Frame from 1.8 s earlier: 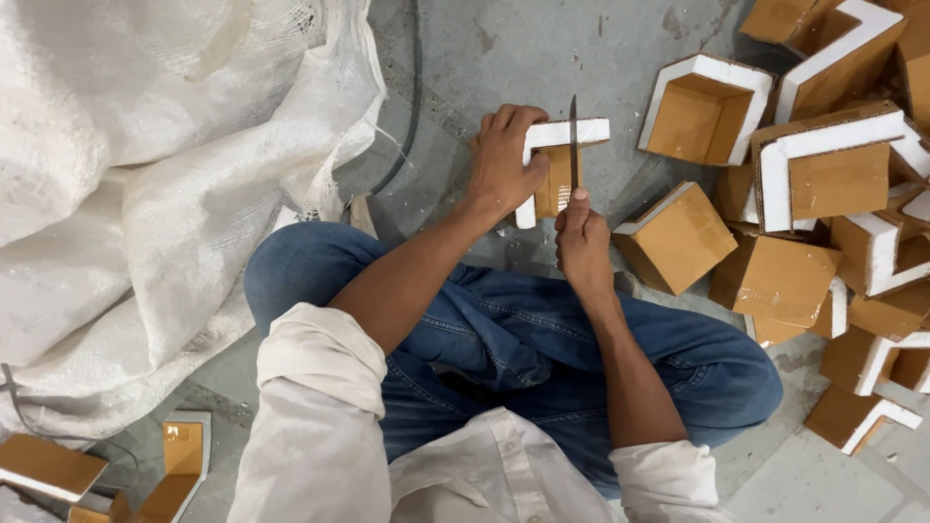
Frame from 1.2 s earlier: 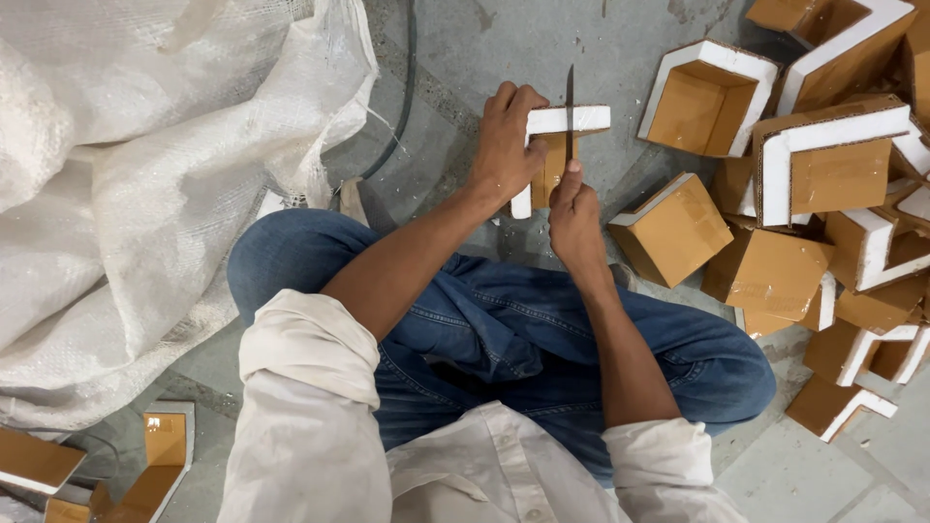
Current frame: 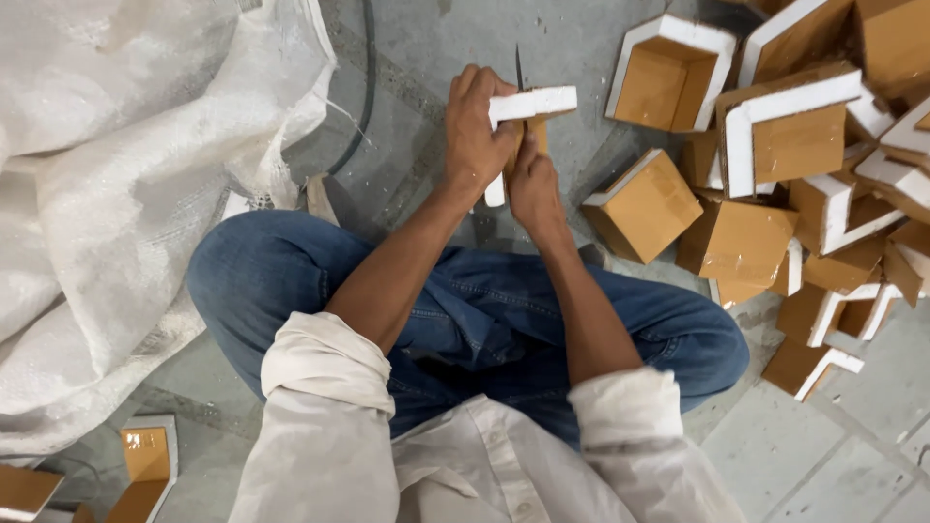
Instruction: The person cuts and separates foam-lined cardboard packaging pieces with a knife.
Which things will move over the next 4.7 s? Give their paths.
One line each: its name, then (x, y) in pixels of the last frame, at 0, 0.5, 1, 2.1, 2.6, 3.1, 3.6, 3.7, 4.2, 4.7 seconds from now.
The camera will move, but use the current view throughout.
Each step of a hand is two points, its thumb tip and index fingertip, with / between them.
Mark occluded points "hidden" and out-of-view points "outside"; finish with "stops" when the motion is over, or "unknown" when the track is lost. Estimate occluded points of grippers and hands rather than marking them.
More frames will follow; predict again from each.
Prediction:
knife with worn handle: (523, 126) (520, 149) (515, 135) (523, 142) (606, 216) (646, 233) stops
foam-lined cardboard corner piece: (520, 139) (517, 136) (519, 132) (532, 135) (525, 113) (567, 131) (578, 158) (568, 157) (603, 171) (601, 154)
L-shaped foam and cardboard strip: hidden hidden hidden hidden (569, 90) (601, 96) (611, 162) (615, 168) (702, 151) (668, 165)
left hand: (505, 116)/(505, 95) (500, 110)/(503, 88) (499, 114)/(505, 93) (500, 120)/(515, 90) (467, 71)/(469, 42) (509, 79)/(519, 26) (548, 118)/(579, 78) (547, 118)/(576, 74) (576, 150)/(593, 88) (561, 125)/(596, 77)
right hand: (529, 136)/(514, 175) (525, 164)/(516, 191) (515, 137)/(518, 161) (505, 162)/(515, 143) (577, 193)/(574, 228) (608, 182)/(632, 169) (598, 158)/(613, 122) (609, 160)/(622, 125) (678, 158)/(673, 128) (654, 153)/(666, 131)

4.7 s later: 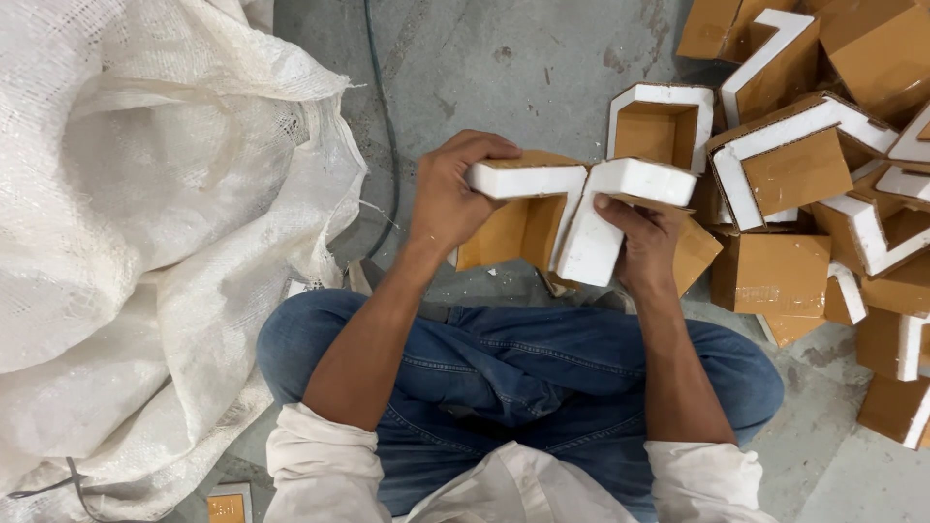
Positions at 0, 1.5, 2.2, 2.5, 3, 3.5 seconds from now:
foam-lined cardboard corner piece: (516, 214) (488, 222) (724, 111) outside outside outside
left hand: (502, 194)/(516, 153) (484, 193)/(488, 168) (531, 201)/(523, 138) (542, 226)/(541, 169) (548, 232)/(549, 178) (550, 247)/(555, 189)
right hand: (601, 202)/(610, 182) (177, 486)/(165, 315) (723, 160)/(814, 107) (925, 49)/outside (623, 503)/(569, 454) outside

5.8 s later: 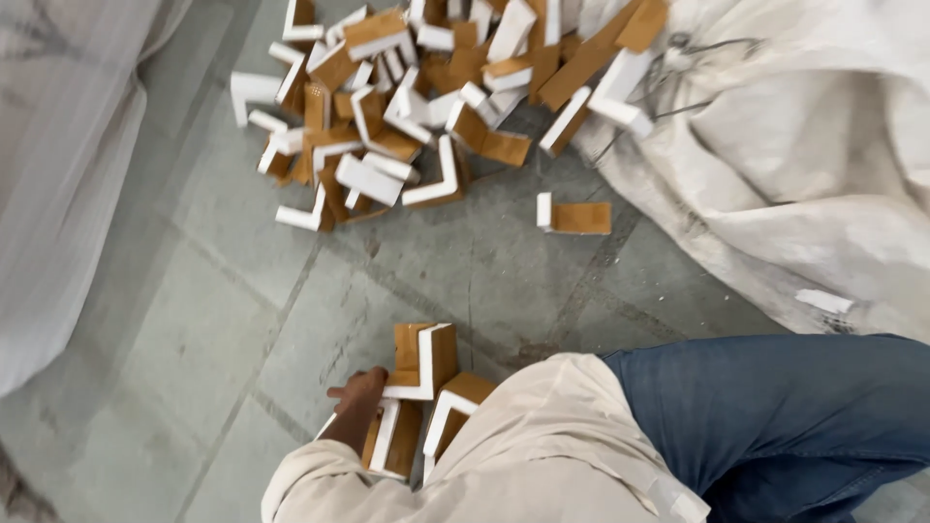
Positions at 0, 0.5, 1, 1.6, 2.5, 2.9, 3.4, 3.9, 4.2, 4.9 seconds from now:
foam-lined cardboard corner piece: (420, 360) (430, 359) (478, 225) outside outside outside stops
left hand: (380, 369)/(363, 379) (402, 361)/(407, 367) (474, 210)/(463, 185) outside outside outside outside outside stops

